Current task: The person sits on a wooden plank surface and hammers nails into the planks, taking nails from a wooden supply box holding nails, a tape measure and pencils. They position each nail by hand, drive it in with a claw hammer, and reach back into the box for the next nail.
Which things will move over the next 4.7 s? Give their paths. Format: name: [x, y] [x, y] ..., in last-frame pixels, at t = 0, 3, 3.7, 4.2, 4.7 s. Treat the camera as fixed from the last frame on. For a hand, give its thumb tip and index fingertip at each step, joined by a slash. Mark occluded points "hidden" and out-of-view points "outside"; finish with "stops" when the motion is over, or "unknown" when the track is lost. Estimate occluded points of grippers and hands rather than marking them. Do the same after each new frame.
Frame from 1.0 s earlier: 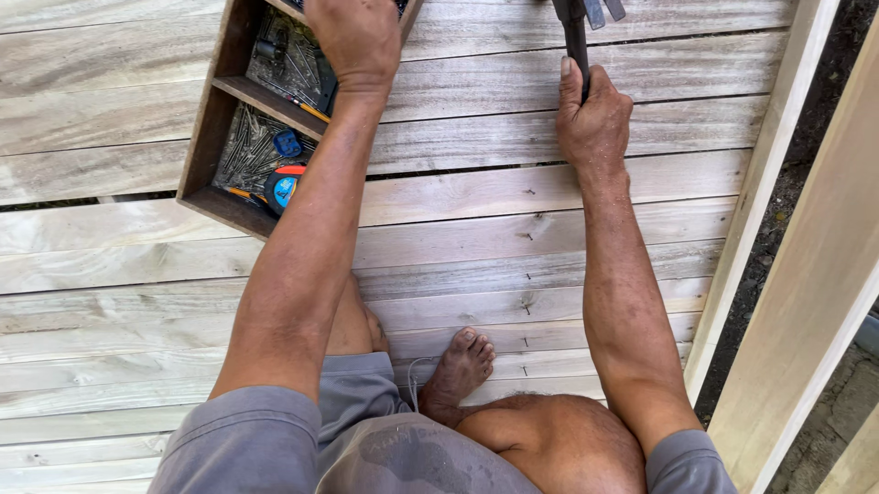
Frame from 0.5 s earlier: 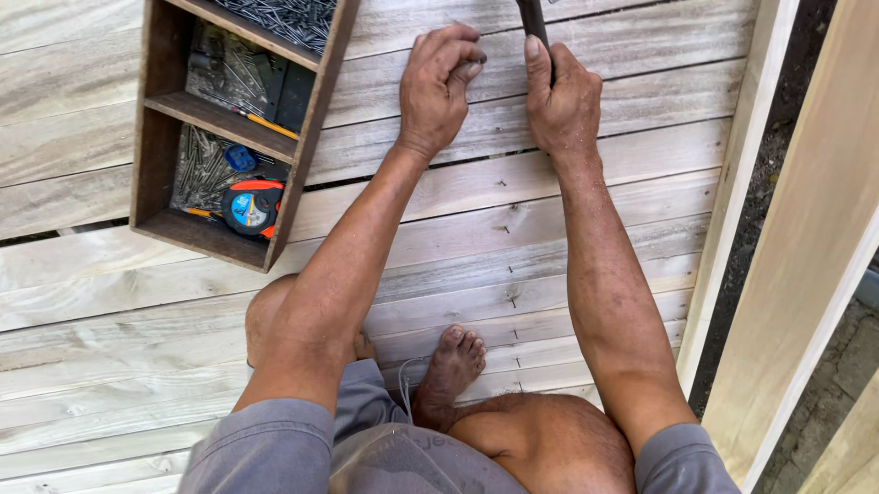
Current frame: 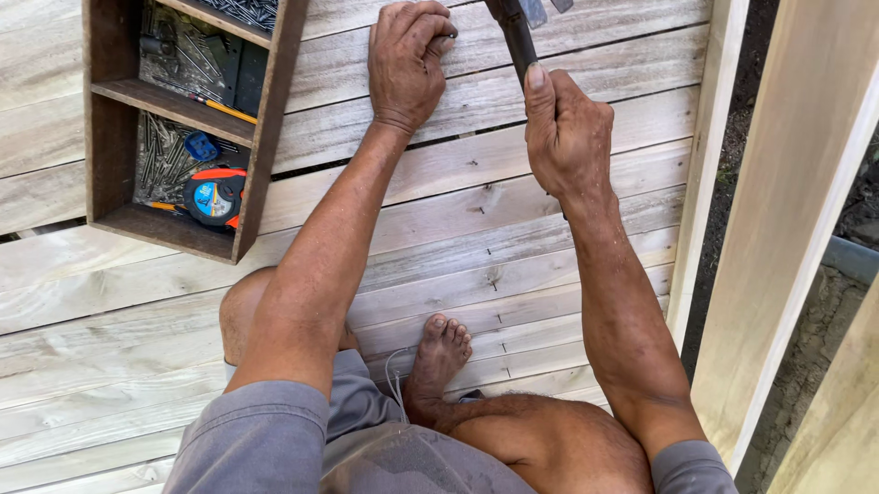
claw hammer with black handle: [522, 48] [411, 19] [517, 25] [516, 23] outside
right hand: [536, 76]/[534, 117] [430, 36]/[451, 89] [521, 42]/[524, 79] [517, 43]/[521, 85] [540, 30]/[531, 81]

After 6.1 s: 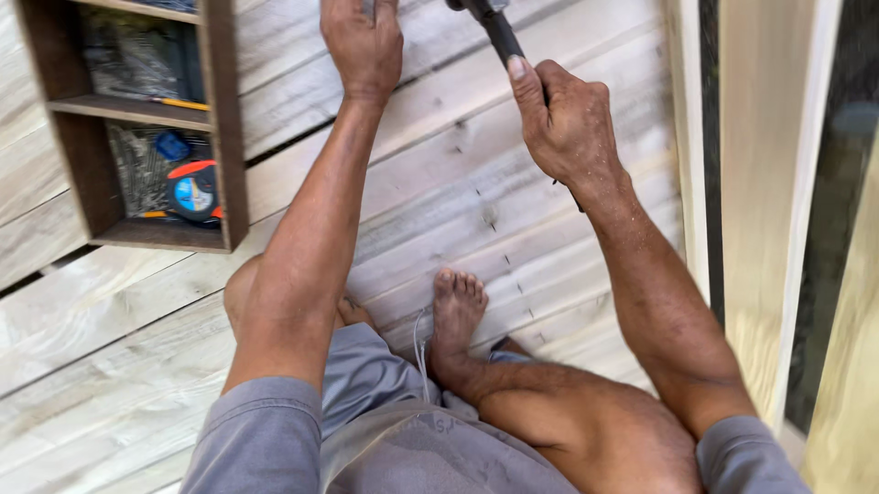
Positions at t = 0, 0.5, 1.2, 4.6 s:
claw hammer with black handle: [504, 41] [614, 376] [597, 425] outside
right hand: [516, 64]/[540, 115] [610, 292]/[605, 311] [606, 347]/[595, 340] outside

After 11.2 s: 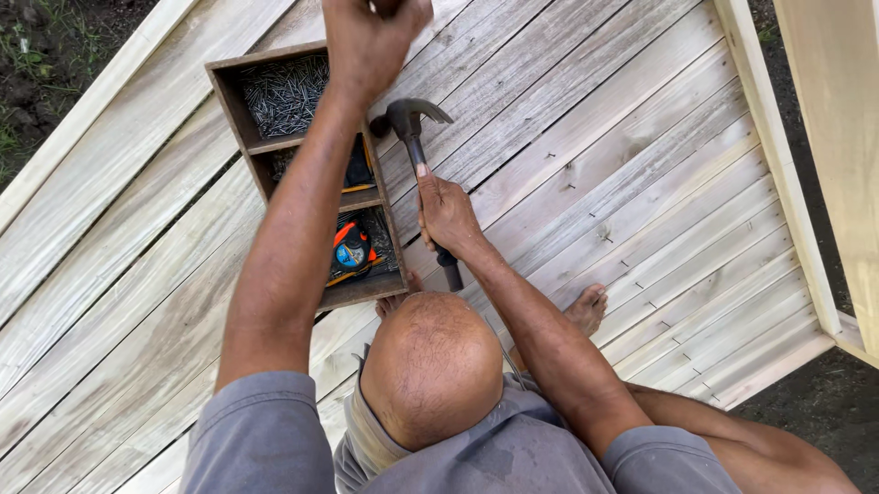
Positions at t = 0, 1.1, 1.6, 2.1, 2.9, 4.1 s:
claw hammer with black handle: [419, 165] [515, 153] [522, 159] [512, 156] [473, 31] [483, 27]
rusty flat metal block: hidden [433, 63] [434, 72] [432, 69] [436, 65] [421, 43]
right hand: [423, 168]/[424, 211] [515, 175]/[522, 176] [512, 173]/[523, 150] [500, 166]/[510, 151] [482, 42]/[484, 68] [487, 48]/[495, 80]

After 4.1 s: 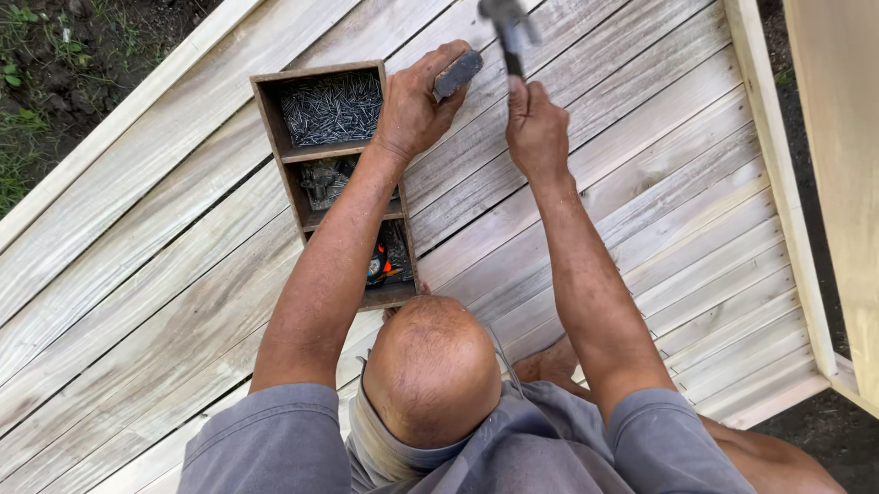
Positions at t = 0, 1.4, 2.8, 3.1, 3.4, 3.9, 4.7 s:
claw hammer with black handle: [514, 62] [557, 100] [514, 147] [517, 178] [518, 189] [518, 189] [661, 181]
rusty flat metal block: [455, 74] [458, 54] [445, 49] [436, 56] [444, 72] [462, 79] [492, 92]
left hand: [469, 82]/[469, 46] [466, 72]/[466, 30] [460, 72]/[460, 44] [452, 68]/[447, 71] [462, 65]/[467, 54] [458, 72]/[462, 68] [489, 113]/[512, 98]
right hand: [517, 83]/[521, 110] [568, 136]/[553, 167] [513, 159]/[514, 180] [519, 190]/[513, 213] [520, 203]/[515, 228] [521, 200]/[514, 224] [631, 218]/[600, 227]

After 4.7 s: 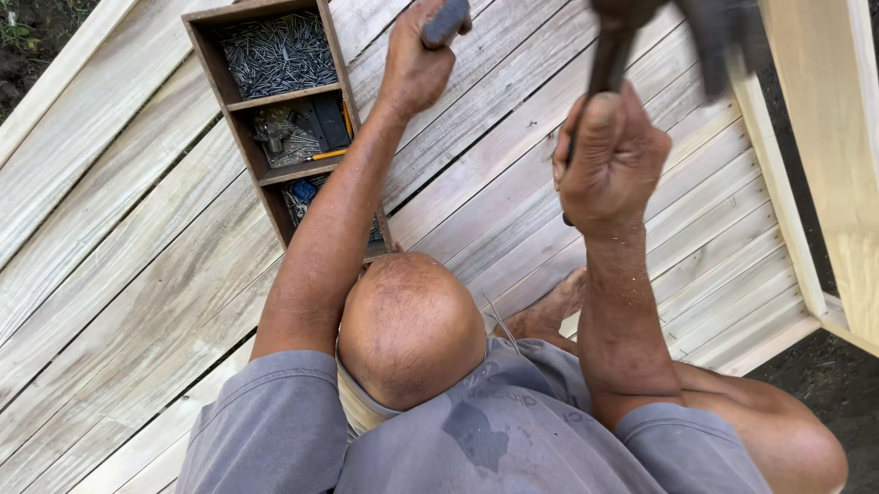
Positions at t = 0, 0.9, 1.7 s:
claw hammer with black handle: [608, 66] [537, 91] [549, 96]
right hand: [579, 108]/[555, 134] [520, 104]/[521, 131] [535, 118]/[527, 126]

